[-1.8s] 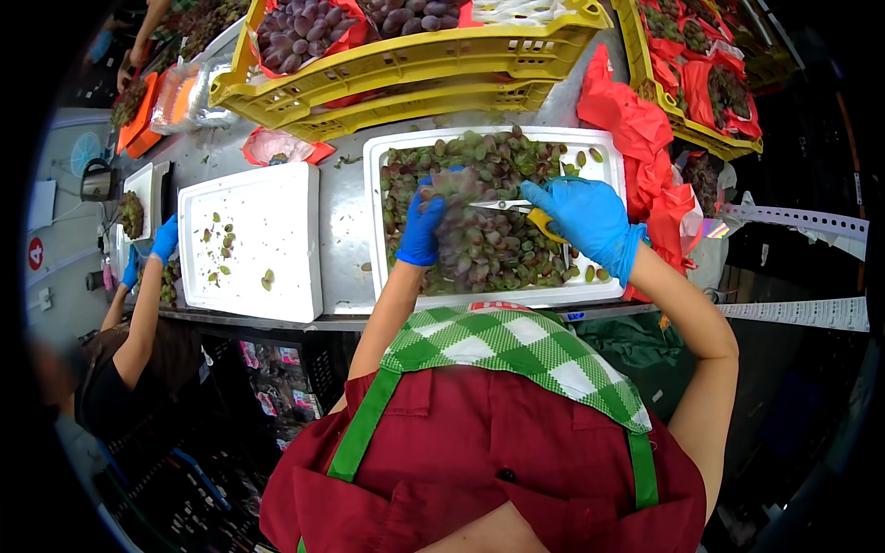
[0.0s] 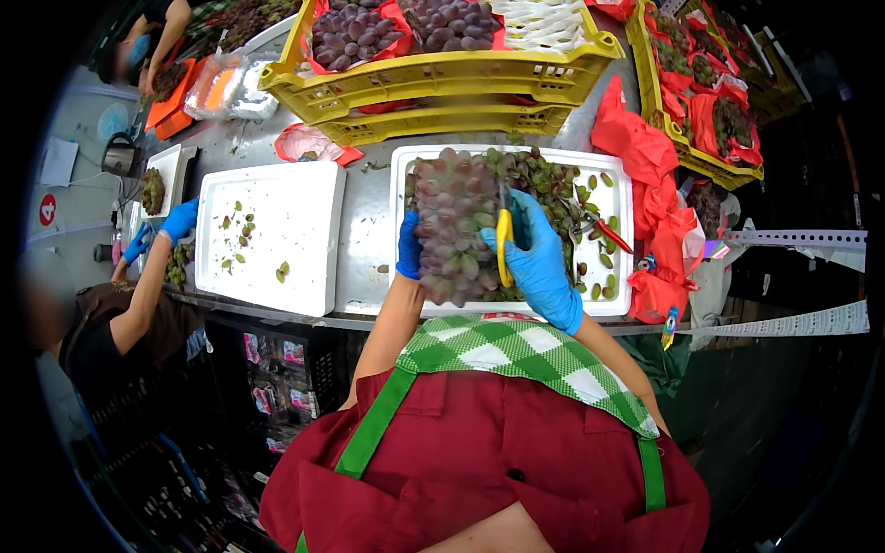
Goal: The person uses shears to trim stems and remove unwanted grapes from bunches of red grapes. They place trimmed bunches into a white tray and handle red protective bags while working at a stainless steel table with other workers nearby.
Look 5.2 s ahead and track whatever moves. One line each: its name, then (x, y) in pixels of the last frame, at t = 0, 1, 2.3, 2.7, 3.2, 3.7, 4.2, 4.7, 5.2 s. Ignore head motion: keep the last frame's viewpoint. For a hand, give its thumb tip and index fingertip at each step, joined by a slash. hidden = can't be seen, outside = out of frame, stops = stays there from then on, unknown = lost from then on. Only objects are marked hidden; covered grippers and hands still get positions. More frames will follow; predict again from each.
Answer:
smaller red grape bunch: (455, 227) (324, 233) (256, 204) stops
large purple grape bunch: (451, 25) (451, 25) (451, 25) (476, 10) (510, 69) (546, 148) (575, 238) (594, 256) (540, 223)
yellow and green handled scissors: (505, 228) (461, 225) (531, 236) stops
red protective paper bag: (496, 33) (496, 33) (496, 33) (482, 39) (490, 13) (494, 161) (672, 114) (686, 179) (690, 177)
left hand: (392, 216)/(446, 192) (301, 234)/(312, 198) (432, 251)/(422, 223) (426, 245)/(417, 218) (458, 182)/(442, 136) (511, 267)/(550, 243) (651, 98)/(680, 76) (649, 203)/(654, 195) (485, 174)/(501, 166)
right hand: (494, 233)/(507, 197) (464, 225)/(455, 209) (446, 51)/outside (460, 24)/(468, 4) outside (578, 208)/(524, 185) (611, 242)/(590, 205) (620, 275)/(605, 248) (584, 209)/(549, 205)

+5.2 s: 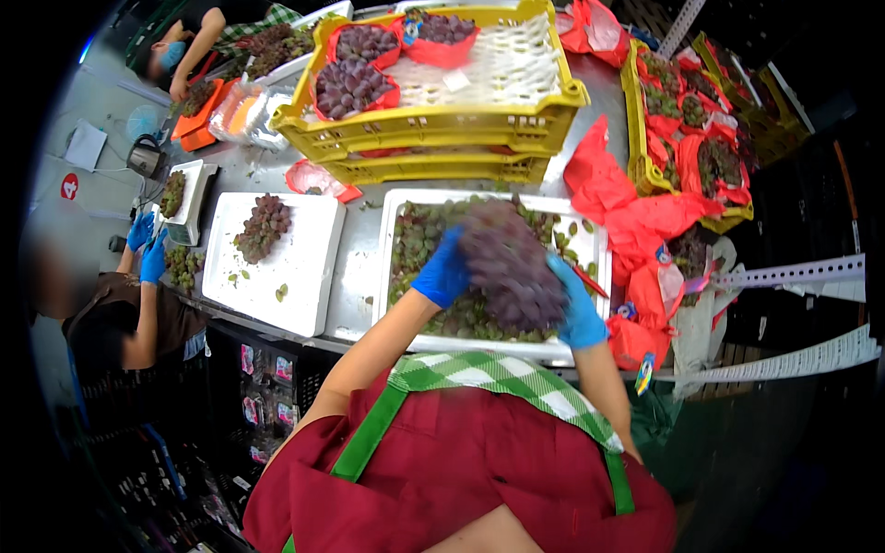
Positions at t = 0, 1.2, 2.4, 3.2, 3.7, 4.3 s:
large purple grape bunch: (510, 268) (411, 222) (423, 241) (406, 229) (432, 241) (430, 243)
red-handled pruning shears: (579, 274) (558, 301) (524, 288) (568, 261) (573, 251) (573, 251)
left hand: (457, 221)/(478, 213) (382, 210)/(411, 188) (383, 212)/(412, 193) (386, 200)/(403, 194) (396, 218)/(422, 196) (386, 218)/(413, 197)
right hand: (549, 255)/(519, 251) (552, 310)/(556, 264) (529, 312)/(519, 281) (557, 286)/(562, 244) (454, 262)/(467, 241) (456, 249)/(482, 247)

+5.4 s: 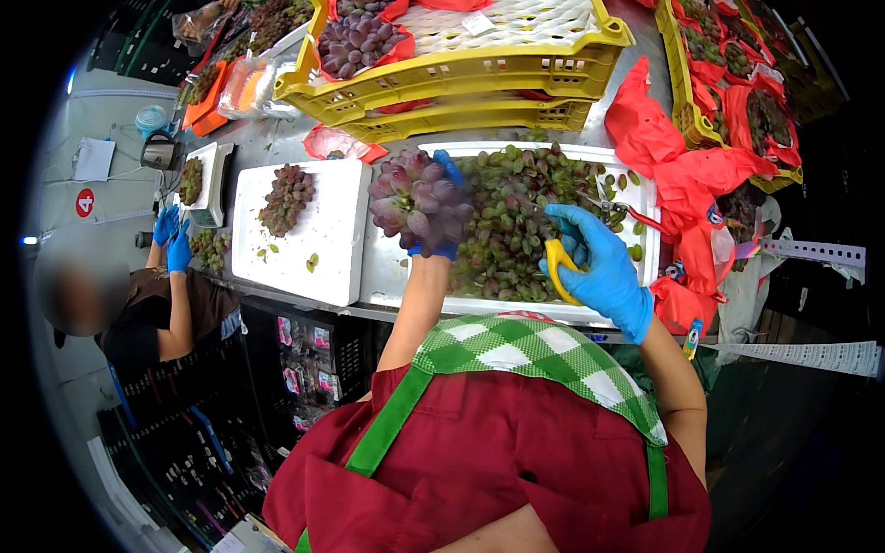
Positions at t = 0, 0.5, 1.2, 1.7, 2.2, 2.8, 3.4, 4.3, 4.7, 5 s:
large purple grape bunch: (419, 202) (403, 193) (409, 199) (387, 205) (393, 205) (399, 201) (394, 206) (455, 210) (491, 220) (515, 229)
yellow and green handled scissors: (556, 252) (518, 224) (526, 250) (495, 255) (498, 255) (509, 255) (525, 253) (518, 217) (520, 208) (551, 188)
left hand: (430, 178)/(432, 159) (433, 169)/(435, 153) (397, 206)/(411, 162) (345, 208)/(364, 163) (341, 197)/(361, 168) (355, 189)/(375, 177) (408, 200)/(398, 169) (392, 180)/(433, 148) (438, 181)/(476, 164) (464, 167)/(494, 175)
right hand: (558, 256)/(557, 207) (544, 244)/(512, 190) (544, 273)/(527, 207) (518, 278)/(498, 226) (514, 277)/(492, 223) (524, 275)/(507, 226) (542, 273)/(524, 223) (506, 233)/(513, 171) (509, 219)/(524, 164) (543, 193)/(534, 188)

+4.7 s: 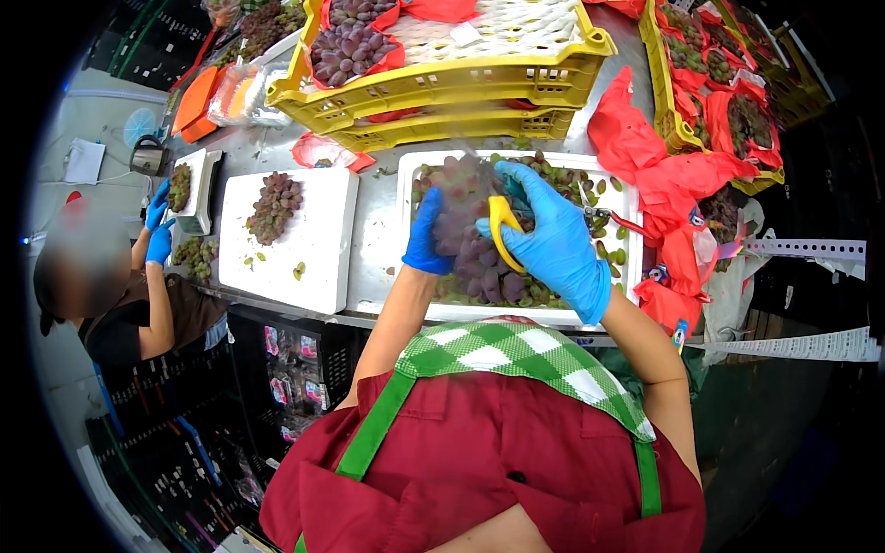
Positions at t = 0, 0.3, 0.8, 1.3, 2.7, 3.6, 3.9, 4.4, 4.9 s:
large purple grape bunch: (474, 228) (498, 237) (468, 218) (446, 197) (403, 206) (408, 192) (421, 178) (439, 185) (432, 186)
yellow and green handled scissors: (502, 216) (533, 196) (516, 186) (538, 194) (496, 287) (505, 259) (516, 222) (516, 197) (520, 212)
left hand: (422, 191)/(458, 173) (447, 177)/(476, 184) (478, 233)/(490, 234) (478, 196)/(473, 182) (407, 170)/(419, 155) (446, 165)/(438, 161) (452, 162)/(440, 155) (474, 186)/(460, 158) (457, 175)/(454, 158)
right hand: (491, 226)/(505, 172) (525, 201)/(516, 196) (510, 183)/(495, 183) (524, 208)/(528, 174) (500, 306)/(497, 265) (497, 270)/(504, 231) (495, 240)/(510, 195) (493, 209)/(505, 170) (497, 218)/(518, 170)

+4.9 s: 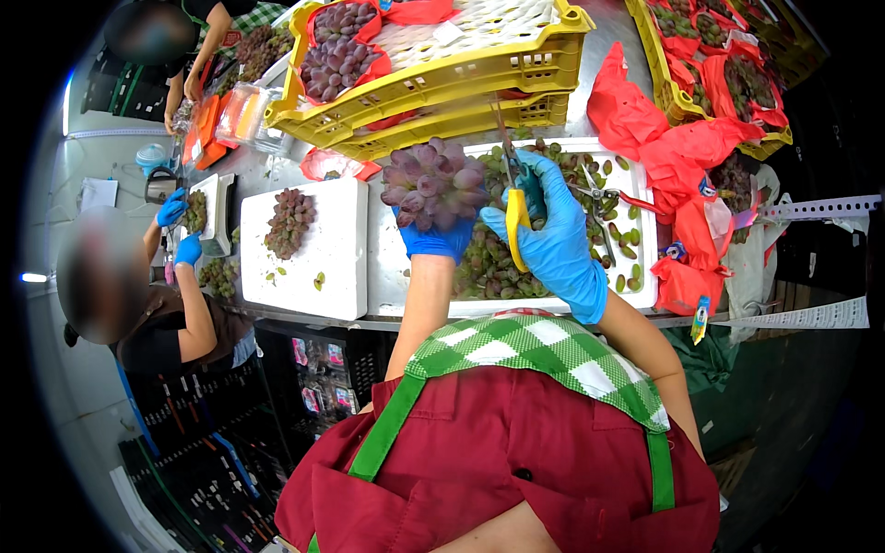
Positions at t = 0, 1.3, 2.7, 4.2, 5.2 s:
large purple grape bunch: (434, 184) (428, 178) (436, 178) (433, 183) (452, 187)
yellow and green handled scissors: (517, 199) (524, 203) (529, 220) (503, 235) (507, 211)
left hand: (457, 171)/(453, 155) (457, 166)/(463, 147) (404, 163)/(431, 148) (402, 167)/(427, 145) (406, 179)/(432, 142)
right hand: (494, 208)/(510, 158) (537, 223)/(515, 173) (527, 236)/(519, 191) (504, 248)/(502, 214) (495, 209)/(496, 169)

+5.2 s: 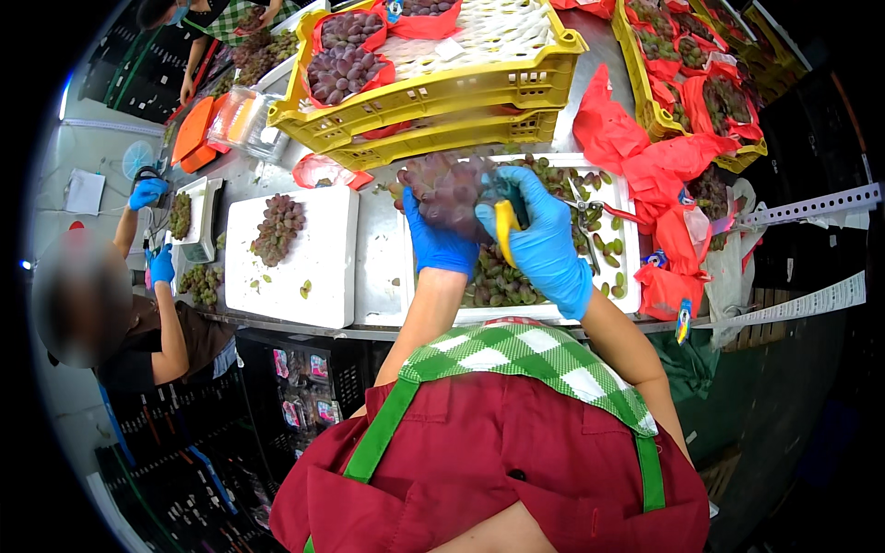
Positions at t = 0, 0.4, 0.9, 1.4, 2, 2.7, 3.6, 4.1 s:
yellow and green handled scissors: (503, 214) (514, 235) (509, 241) (510, 242) (512, 243) (517, 248) (509, 255) (542, 225)
left hand: (405, 184)/(431, 150) (399, 177)/(422, 148) (410, 172)/(427, 171) (399, 181)/(416, 166) (405, 175)/(423, 164) (397, 183)/(416, 154) (396, 189)/(423, 160) (415, 174)/(440, 165)
right hand: (492, 213)/(494, 175) (519, 244)/(521, 206) (505, 256)/(512, 216) (499, 261)/(512, 222) (498, 264)/(513, 222) (499, 263)/(509, 232) (499, 276)/(513, 235) (515, 232)/(523, 205)

